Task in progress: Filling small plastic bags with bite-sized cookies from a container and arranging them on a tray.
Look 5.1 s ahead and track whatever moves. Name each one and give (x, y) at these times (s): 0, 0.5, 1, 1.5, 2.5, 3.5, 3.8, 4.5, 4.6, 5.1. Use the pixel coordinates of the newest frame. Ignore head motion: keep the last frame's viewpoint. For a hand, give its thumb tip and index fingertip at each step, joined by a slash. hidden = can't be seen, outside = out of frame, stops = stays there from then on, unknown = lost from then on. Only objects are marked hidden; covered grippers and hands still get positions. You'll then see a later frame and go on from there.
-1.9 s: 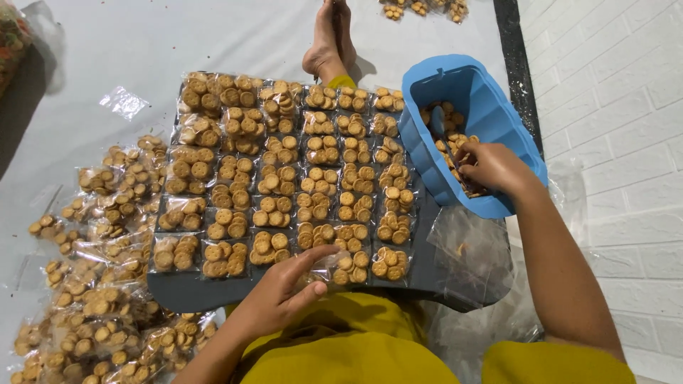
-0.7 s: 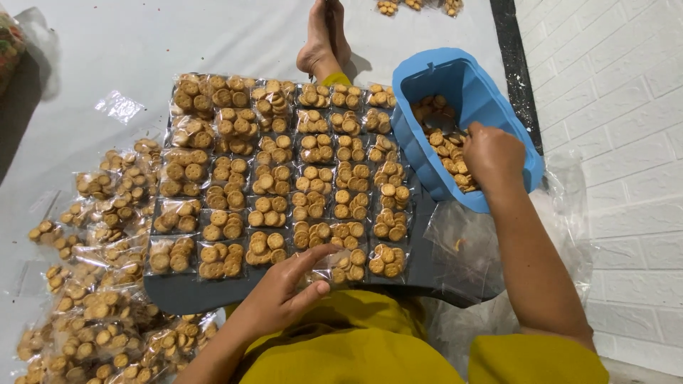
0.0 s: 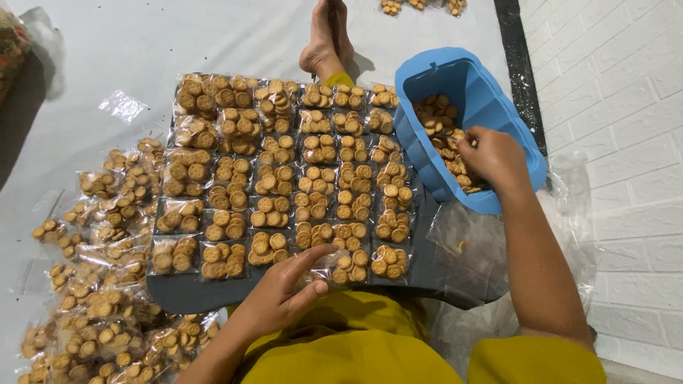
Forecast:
metal spoon: (467, 140) (469, 142) (406, 203) (375, 197) (483, 96) (455, 130) (473, 133) (420, 168) (411, 168) (389, 181)
small clear plastic bag: (326, 271) (335, 261) (348, 260) (352, 264) (302, 194) (305, 216) (307, 217) (336, 214) stops
left hand: (327, 283)/(337, 248) (322, 242)/(351, 242) (328, 221)/(372, 234) (333, 225)/(380, 237) (296, 207)/(297, 189) (290, 220)/(299, 209) (293, 221)/(304, 217) (318, 217)/(333, 201) stops
right hand: (465, 144)/(470, 143) (484, 149)/(496, 153) (439, 212)/(439, 208) (399, 211)/(393, 192) (503, 117)/(505, 118) (469, 134)/(480, 146) (487, 138)/(500, 145) (448, 177)/(456, 179) (438, 176)/(449, 176) (414, 189)/(431, 197)

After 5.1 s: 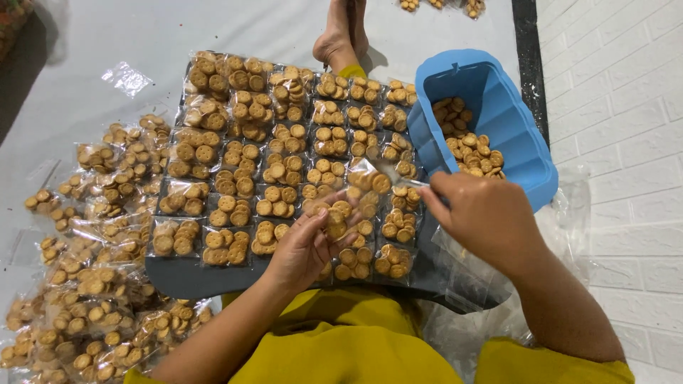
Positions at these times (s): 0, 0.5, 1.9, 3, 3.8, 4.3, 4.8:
metal spoon: (403, 179) (438, 163) (457, 137) (475, 148) stops
small clear plastic bag: (346, 209) (317, 194) (319, 203) (383, 226) (369, 232) (372, 256) (371, 251)
left hand: (325, 209)/(341, 193) (301, 201)/(307, 181) (307, 201)/(313, 184) (360, 237)/(369, 212) (358, 240)/(357, 231) (343, 249)/(355, 250) (362, 264)/(362, 229)
right hand: (427, 190)/(442, 199) (466, 195)/(478, 185) (469, 148)/(478, 149) (380, 240)/(379, 212) (379, 245)/(376, 234) (386, 247)/(381, 248) (393, 240)/(383, 239)

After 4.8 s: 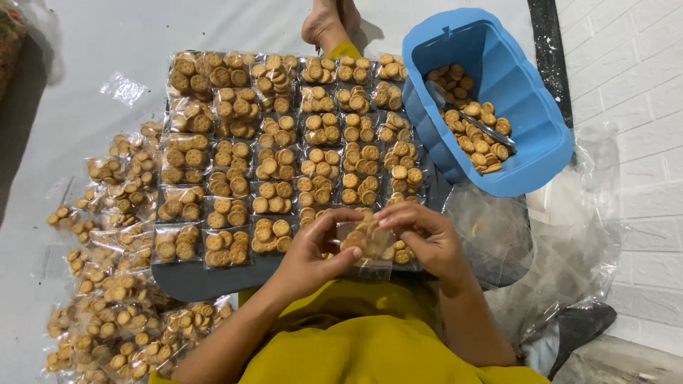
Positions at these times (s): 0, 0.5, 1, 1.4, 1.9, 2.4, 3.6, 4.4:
small clear plastic bag: (367, 242) (365, 237) (358, 233) (351, 230) (232, 127) (238, 133) stops
small clear plastic bag: hidden hidden hidden hidden hidden hidden (450, 258) (393, 227)
left hand: (364, 254)/(361, 217) (367, 249)/(357, 231) (362, 237)/(361, 208) (355, 237)/(346, 197) (238, 137)/(215, 98) (239, 145)/(230, 107) (328, 241)/(335, 202) (367, 257)/(374, 208)
right hand: (395, 227)/(383, 227) (391, 221)/(390, 203) (355, 247)/(373, 202) (366, 235)/(368, 206) (382, 228)/(384, 194) (448, 215)/(452, 190) (440, 250)/(435, 242) (411, 226)/(420, 196)

